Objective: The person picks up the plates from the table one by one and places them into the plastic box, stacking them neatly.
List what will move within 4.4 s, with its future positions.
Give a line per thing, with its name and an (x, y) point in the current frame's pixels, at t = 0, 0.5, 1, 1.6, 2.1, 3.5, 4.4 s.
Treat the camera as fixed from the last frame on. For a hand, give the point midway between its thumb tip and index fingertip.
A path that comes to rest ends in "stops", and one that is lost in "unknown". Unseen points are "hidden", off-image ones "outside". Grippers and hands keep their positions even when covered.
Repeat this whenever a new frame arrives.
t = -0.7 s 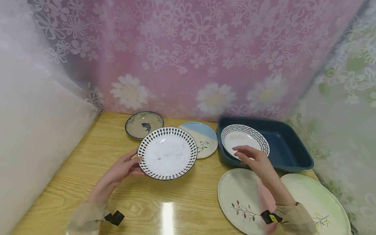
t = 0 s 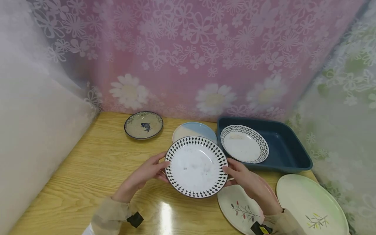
white plate with black diamond rim: (196, 166) (204, 163) (229, 139) (251, 134) (249, 141) (246, 142) (244, 142)
left hand: (175, 157) (182, 153) (202, 137) (225, 146) stops
right hand: (224, 163) (232, 160) (257, 143) (276, 143) (274, 149) (270, 148) (269, 148)

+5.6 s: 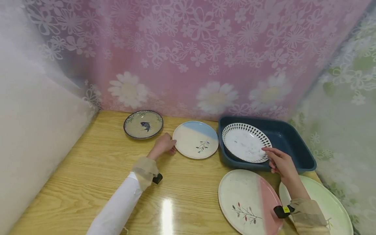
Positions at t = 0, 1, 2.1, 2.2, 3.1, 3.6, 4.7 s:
cream and blue plate: (196, 140) (196, 139) (206, 140) (209, 145) (201, 168) (210, 158) (255, 143)
left hand: (177, 140) (181, 137) (182, 135) (184, 138) (179, 156) (180, 151) (176, 156)
right hand: (266, 150) (274, 148) (242, 143) (240, 146) (232, 168) (242, 159) (279, 154)

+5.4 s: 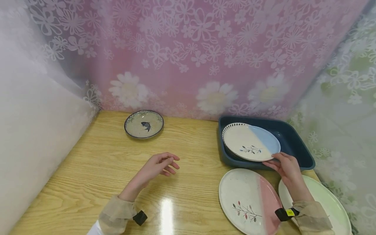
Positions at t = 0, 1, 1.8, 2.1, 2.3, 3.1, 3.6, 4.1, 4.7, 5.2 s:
blue-rimmed fish dish: (144, 125) (144, 125) (144, 125) (144, 124) (145, 125) (144, 127) (171, 136) (193, 157) (198, 167) (211, 150)
left hand: (180, 159) (181, 159) (137, 130) (134, 131) (136, 132) (134, 132) (158, 137) (177, 152) (181, 161) (191, 148)
right hand: (274, 153) (274, 147) (275, 148) (275, 148) (275, 148) (276, 149) (252, 143) (223, 155) (224, 165) (238, 151)

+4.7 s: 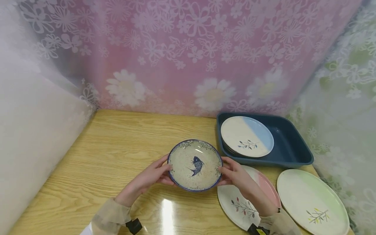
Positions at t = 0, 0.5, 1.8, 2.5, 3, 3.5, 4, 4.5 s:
blue-rimmed fish dish: (195, 165) (208, 146) (248, 131) (247, 129) (246, 128) (256, 130) stops
left hand: (178, 159) (189, 146) (227, 141) (227, 141) (227, 140) (227, 140) (228, 160) (228, 173)
right hand: (221, 162) (235, 148) (274, 142) (275, 139) (275, 139) (285, 144) (286, 146) (280, 149)

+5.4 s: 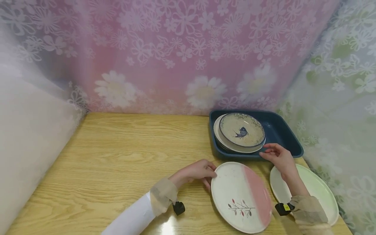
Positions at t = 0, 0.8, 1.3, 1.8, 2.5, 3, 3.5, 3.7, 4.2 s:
cream and pink plate: (241, 197) (212, 163) (208, 169) (233, 139) (251, 126) (248, 128) (247, 130) (247, 131) (244, 129)
left hand: (221, 175) (188, 152) (186, 154) (202, 133) (222, 139) stops
right hand: (266, 149) (252, 153) (240, 166) (263, 145) (275, 134) (273, 135) stops

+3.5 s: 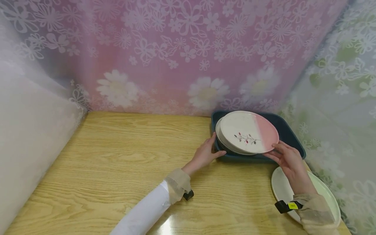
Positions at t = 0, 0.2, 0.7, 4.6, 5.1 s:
cream and green plate: (284, 187) (284, 187) (284, 187) hidden (279, 194)
left hand: (223, 141) (224, 141) (224, 141) (220, 143) (235, 168)

